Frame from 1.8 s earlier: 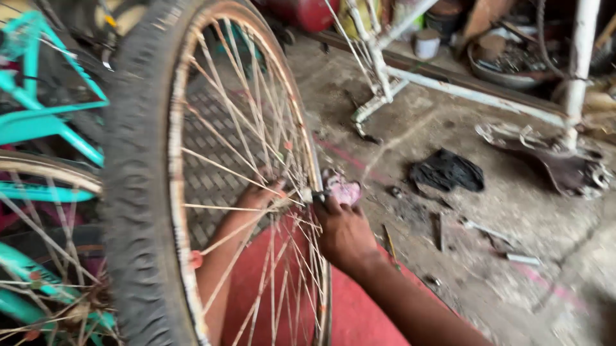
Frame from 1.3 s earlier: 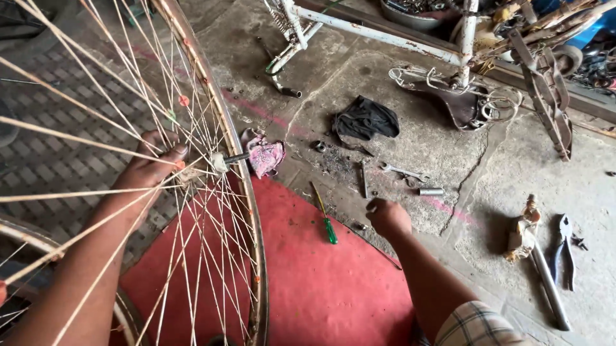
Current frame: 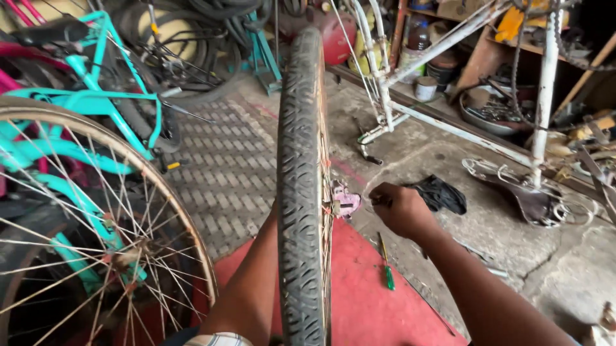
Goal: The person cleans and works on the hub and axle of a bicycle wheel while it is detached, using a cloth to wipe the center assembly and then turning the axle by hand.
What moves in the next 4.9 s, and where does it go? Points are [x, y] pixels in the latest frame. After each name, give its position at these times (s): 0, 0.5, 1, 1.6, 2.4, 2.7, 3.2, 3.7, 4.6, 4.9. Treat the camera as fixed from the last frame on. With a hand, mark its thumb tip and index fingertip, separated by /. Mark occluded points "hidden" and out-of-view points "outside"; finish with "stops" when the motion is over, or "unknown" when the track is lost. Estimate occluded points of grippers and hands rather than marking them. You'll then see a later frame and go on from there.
bicycle wheel with rusty rim and grey treaded tyre: [306, 202] [288, 208] [293, 204] [291, 206] [292, 199] [289, 200] [306, 199] [345, 198] [330, 206] [336, 204]
small dark axle nut: [375, 200] [362, 206] [362, 208] [358, 209] [362, 202] [358, 203] [373, 205] [413, 212] [409, 207] [408, 205]
left hand: [321, 189]/[308, 171] [309, 215]/[295, 196] [306, 209]/[292, 191] [304, 210]/[290, 194] [306, 210]/[305, 201] [305, 210]/[301, 207] [314, 205]/[301, 189] [356, 209]/[347, 180] [355, 202]/[347, 184] [357, 200]/[337, 177]
right hand: [375, 206]/[372, 195] [365, 212]/[364, 200] [362, 214]/[363, 204] [359, 210]/[360, 206] [362, 208]/[361, 200] [359, 203]/[358, 202] [375, 200]/[373, 203] [416, 214]/[416, 208] [433, 198]/[432, 192] [409, 209]/[409, 196]

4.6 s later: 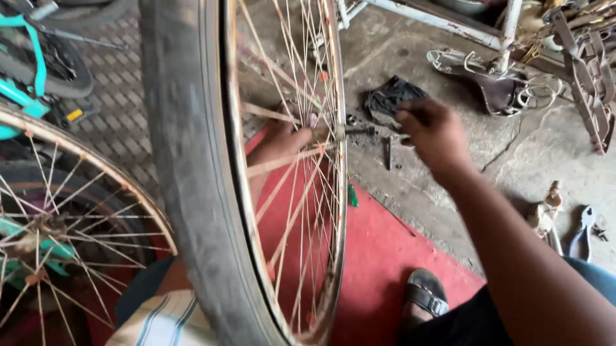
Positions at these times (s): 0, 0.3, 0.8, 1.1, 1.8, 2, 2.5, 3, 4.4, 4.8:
bicycle wheel with rusty rim and grey treaded tyre: [284, 142] [292, 139] [272, 136] [271, 137] [274, 135] [275, 135] [278, 136] stops
small dark axle nut: [375, 129] [373, 128] [365, 127] [365, 128] [368, 132] stops
left hand: [311, 133]/[301, 112] [314, 130]/[289, 105] [302, 131]/[283, 100] [301, 136]/[292, 99] [302, 137]/[291, 96] [301, 138]/[294, 101] [304, 137]/[286, 102] [303, 139]/[289, 98] stops
right hand: [399, 117]/[399, 109] [373, 133]/[373, 118] [368, 126]/[370, 117] [364, 131]/[367, 121] [363, 135]/[368, 129] [363, 133]/[370, 131] [365, 136]/[372, 131] [365, 138]/[370, 133] [361, 133]/[367, 140] [366, 134]/[369, 133]

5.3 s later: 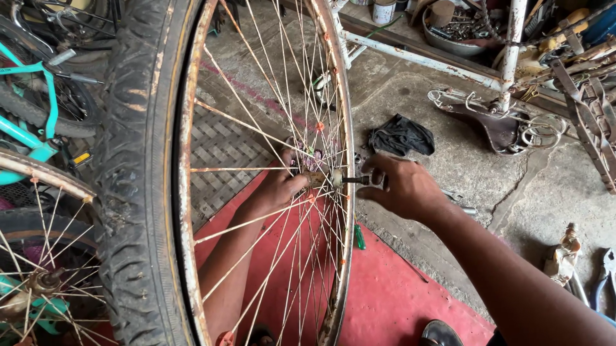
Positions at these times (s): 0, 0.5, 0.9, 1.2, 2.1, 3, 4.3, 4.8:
bicycle wheel with rusty rim and grey treaded tyre: [279, 177] [281, 177] [282, 178] [282, 178] [230, 192] [262, 198] [272, 188] [270, 187]
pink patterned cloth: [312, 161] [312, 161] [312, 161] [312, 161] [312, 161] [387, 170] [344, 236] [377, 224]
small dark axle nut: [366, 180] [366, 181] [365, 180] [366, 180] [307, 179] [332, 185] hidden [346, 187]
left hand: [305, 180]/[289, 147] [305, 180]/[291, 145] [307, 182]/[293, 146] [307, 182]/[291, 144] [257, 196]/[243, 178] [282, 209]/[251, 183] [289, 204]/[263, 176] [290, 200]/[270, 173]
right hand: [361, 185]/[365, 178] [362, 189]/[367, 176] [363, 186]/[368, 176] [367, 177]/[371, 180] [326, 177]/[322, 175] [391, 127]/[396, 130] [338, 188]/[340, 185] [399, 177]/[388, 184]

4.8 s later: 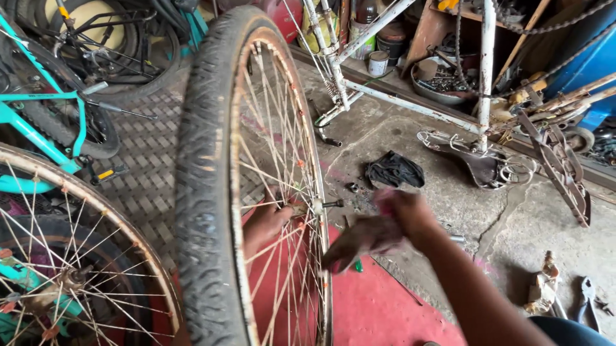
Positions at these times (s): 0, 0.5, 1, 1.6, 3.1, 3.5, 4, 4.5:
pink patterned cloth: [366, 234] [372, 266] stops
right hand: [385, 194]/[376, 200] [353, 211]/[356, 196] [337, 204]/[343, 204] [340, 205]/[345, 204] stops

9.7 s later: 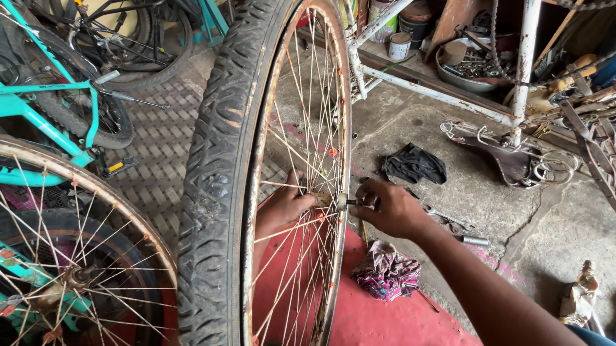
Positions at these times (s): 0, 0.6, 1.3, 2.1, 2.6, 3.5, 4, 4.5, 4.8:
left hand: [312, 200]/[295, 168] [316, 198]/[291, 171] [314, 199]/[293, 170] [311, 199]/[293, 169] [301, 201]/[285, 169] [287, 205]/[275, 172] stops
right hand: [356, 205]/[360, 199] [356, 209]/[364, 201] [358, 197]/[363, 214] [359, 202]/[364, 210] [357, 210]/[360, 202] [355, 210]/[355, 207] [356, 211]/[356, 207] stops

